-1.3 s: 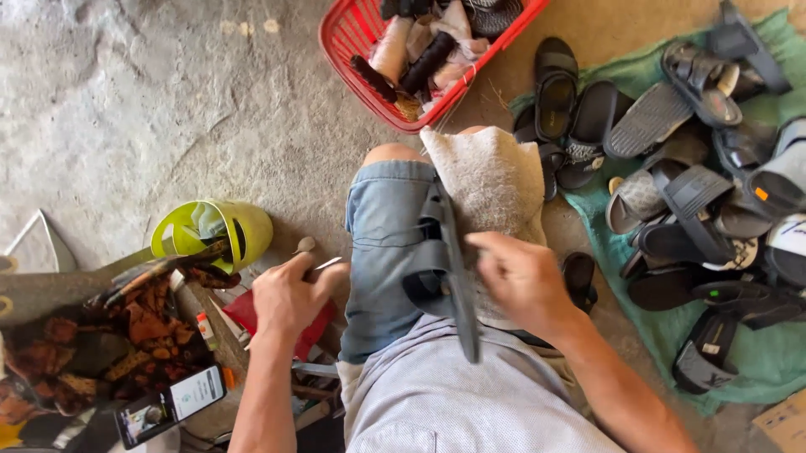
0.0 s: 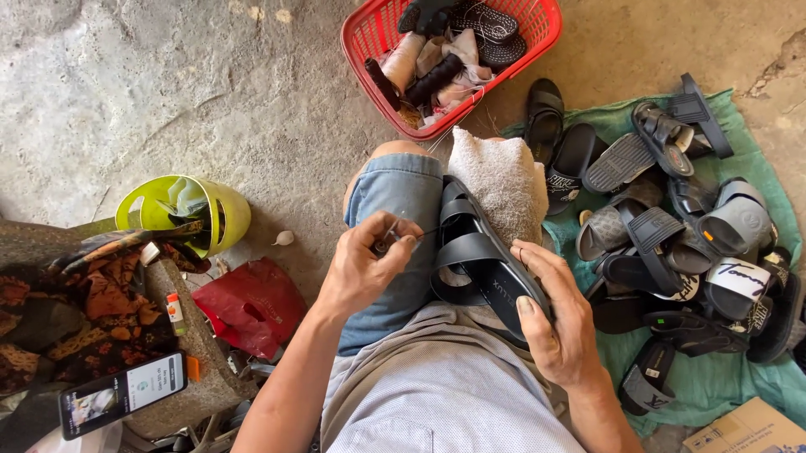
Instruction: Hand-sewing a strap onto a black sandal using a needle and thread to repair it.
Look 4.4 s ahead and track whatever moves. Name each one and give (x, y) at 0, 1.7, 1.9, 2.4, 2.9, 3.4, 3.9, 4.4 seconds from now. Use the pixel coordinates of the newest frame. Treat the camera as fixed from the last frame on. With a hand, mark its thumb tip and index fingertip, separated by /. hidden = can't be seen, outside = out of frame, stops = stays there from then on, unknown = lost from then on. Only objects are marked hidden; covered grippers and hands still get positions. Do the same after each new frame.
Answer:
black cross-strap sandal: (485, 264) (493, 266) (456, 262) (456, 262) (456, 262) (473, 265) (490, 251) (488, 255)
sewing awl needle: (393, 234) (382, 230) (407, 225) (404, 221) (434, 243) (420, 240) (406, 236) (425, 262)
left hand: (410, 241)/(409, 245) (363, 229)/(380, 225) (414, 223)/(398, 218) (405, 226)/(391, 210) (419, 247)/(430, 189) (444, 228)/(462, 186) (400, 248)/(397, 192) (430, 255)/(434, 245)
right hand: (528, 299)/(519, 252) (549, 309)/(512, 289) (607, 268)/(631, 307) (506, 265)/(526, 233) (529, 281)/(508, 290) (498, 307)/(502, 255) (543, 285)/(534, 252) (538, 285)/(526, 251)

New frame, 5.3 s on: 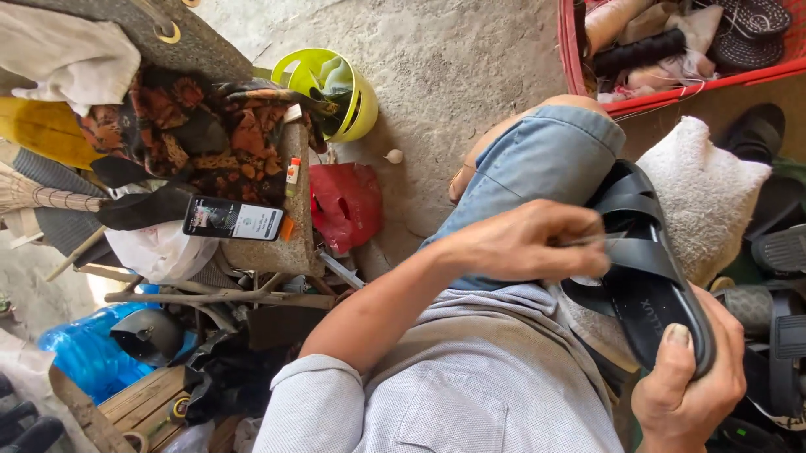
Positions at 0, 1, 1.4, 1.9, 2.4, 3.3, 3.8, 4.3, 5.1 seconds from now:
black cross-strap sandal: (642, 267) (635, 265) (622, 273) (619, 277) (632, 265) (668, 310) (678, 311) (686, 315) (691, 303)
sewing awl needle: (597, 238) (540, 220) (575, 269) (586, 291) (611, 303) (631, 216) (668, 267) (676, 259) (662, 263)
black thread: hidden hidden hidden hidden hidden (527, 202) (531, 195) (536, 194) (542, 191)
left hand: (606, 266)/(579, 268) (528, 214)/(559, 178) (565, 261)/(596, 246) (580, 277)/(613, 257) (602, 292)/(631, 265) (570, 246)/(607, 209) (595, 284)/(647, 267) (601, 275)/(653, 260) (579, 281)/(639, 265)
right hand: (680, 331)/(683, 297) (673, 330)/(655, 332) (636, 382)/(614, 324) outside (656, 346)/(645, 328) (748, 389)/(725, 344) (738, 391)/(731, 343) (749, 394)/(738, 345) (739, 384)/(738, 339)

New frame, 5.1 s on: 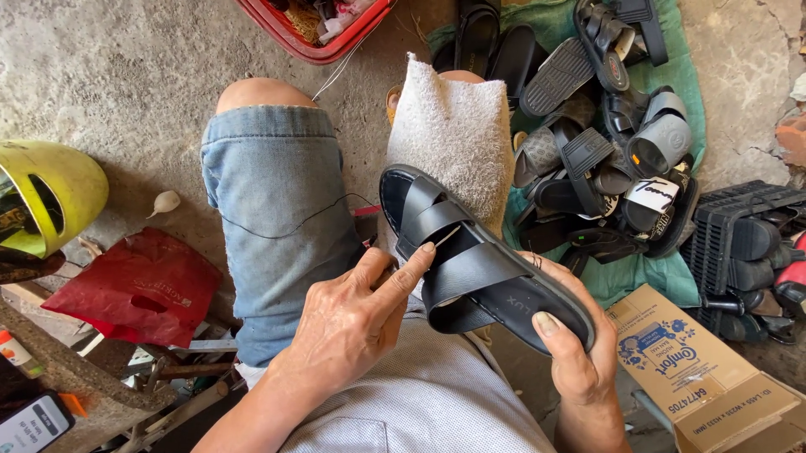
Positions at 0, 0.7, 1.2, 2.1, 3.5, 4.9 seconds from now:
black cross-strap sandal: (481, 262) (487, 250) (426, 257) (445, 262) (387, 303) (485, 330)
sewing awl needle: (441, 240) (452, 226) (380, 215) (392, 198) (319, 318) hidden
black thread: (300, 224) (298, 223) (381, 228) (543, 238) hidden hidden
left hand: (392, 288)/(427, 249) (404, 271)/(441, 234) (335, 243)/(369, 216) (352, 236)/(395, 200) (432, 173)/(449, 158) (471, 268)/(464, 271)
right hand: (543, 317)/(530, 260) (536, 300)/(541, 232) (431, 318)/(437, 249) (467, 289)/(462, 234) (647, 311)/(615, 292) (540, 400)/(521, 315)

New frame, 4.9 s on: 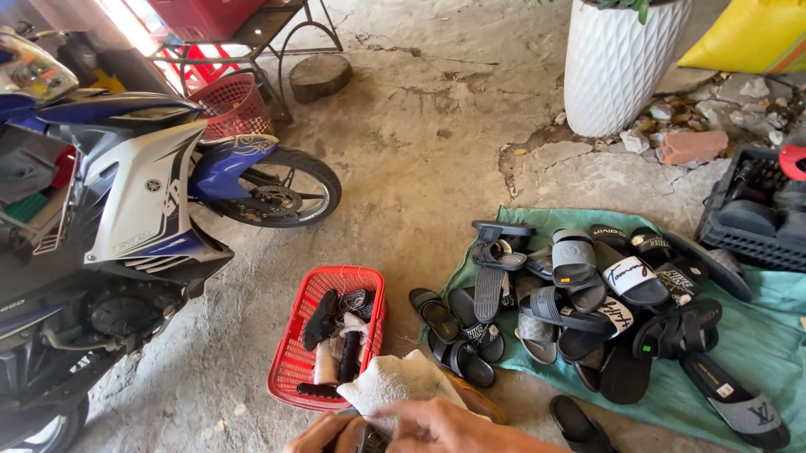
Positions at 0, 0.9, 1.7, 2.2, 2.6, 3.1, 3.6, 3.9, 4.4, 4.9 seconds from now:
black cross-strap sandal: (371, 440) (364, 430) outside (346, 451) (341, 445) outside outside outside (359, 451) outside
sewing awl needle: hidden hidden outside (351, 444) (351, 442) outside outside outside outside outside
black thread: hidden hidden (398, 379) (388, 387) (390, 385) (416, 399) outside outside outside outside
left hand: (361, 420)/(365, 425) (366, 432)/(365, 437) outside (350, 448)/outside (351, 446)/outside outside outside outside outside outside
right hand: (392, 449)/(371, 418) (394, 420)/(392, 430) (395, 366)/(395, 369) (380, 432)/(368, 424) (381, 436)/(358, 424) (368, 440)/(344, 408) (413, 438)/outside outside outside/(376, 435) outside/(366, 442)

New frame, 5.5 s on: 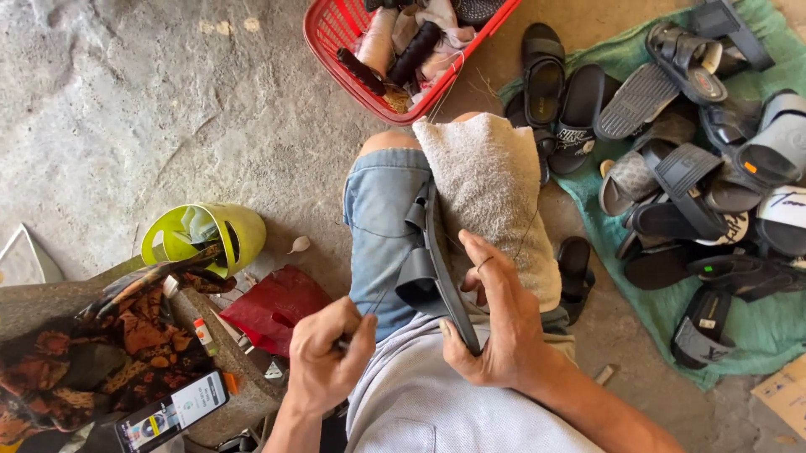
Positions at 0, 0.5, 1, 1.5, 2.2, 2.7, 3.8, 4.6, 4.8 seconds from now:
black cross-strap sandal: (437, 267) (456, 265) (445, 265) (443, 261) (443, 261) (456, 259) (442, 266) stops
sewing awl needle: (345, 342) (359, 265) (432, 273) (357, 300) (359, 264) (425, 291) (365, 278) (251, 333) (223, 347)
black thread: (388, 287) (399, 239) (520, 248) (499, 223) (408, 228) (378, 255) (516, 255) (504, 254) (505, 255)
left hand: (371, 315)/(349, 345) (368, 253)/(351, 283) (414, 257)/(423, 236) (377, 301)/(368, 312) (345, 251)/(343, 228) (423, 263)/(428, 255) (345, 280)/(335, 249) (157, 417)/(78, 437) (156, 414)/(75, 439)
right hand: (445, 321)/(473, 244) (546, 242)/(555, 263) (620, 218)/(628, 217) (533, 216)/(546, 205) (480, 259)/(491, 271) (557, 235)/(564, 260) (536, 289)/(542, 247) (516, 288)/(521, 247) (516, 289)/(521, 247)

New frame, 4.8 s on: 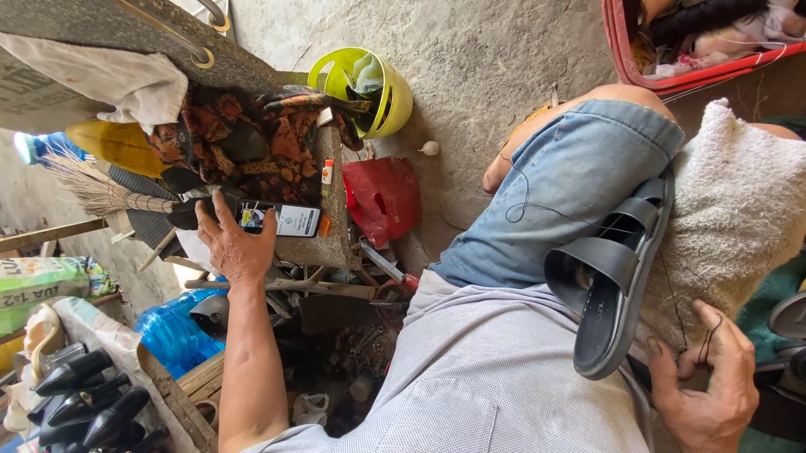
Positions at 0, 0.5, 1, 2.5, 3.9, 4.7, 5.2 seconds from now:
black cross-strap sandal: (617, 271) (617, 271) (656, 277) (706, 304) (698, 278) (761, 300) (708, 290)
sewing awl needle: (364, 202) (296, 191) (619, 208) (693, 258) (688, 248) (664, 232) (670, 225)
black thread: (674, 302) (670, 289) (523, 185) (554, 225) (550, 204) outside hidden
left hand: (271, 213)/(216, 192) (300, 183)/(294, 173) (590, 213)/(616, 197) (621, 271)/(676, 253) (611, 260)/(672, 237) (632, 240)/(669, 232) (641, 239)/(676, 230)
right hand: (657, 339)/(704, 308) (617, 358)/(695, 319) (614, 342)/(726, 348) (737, 387)/(775, 360) (686, 362)/(746, 330) (738, 350)/(767, 293) (672, 346)/(736, 287)

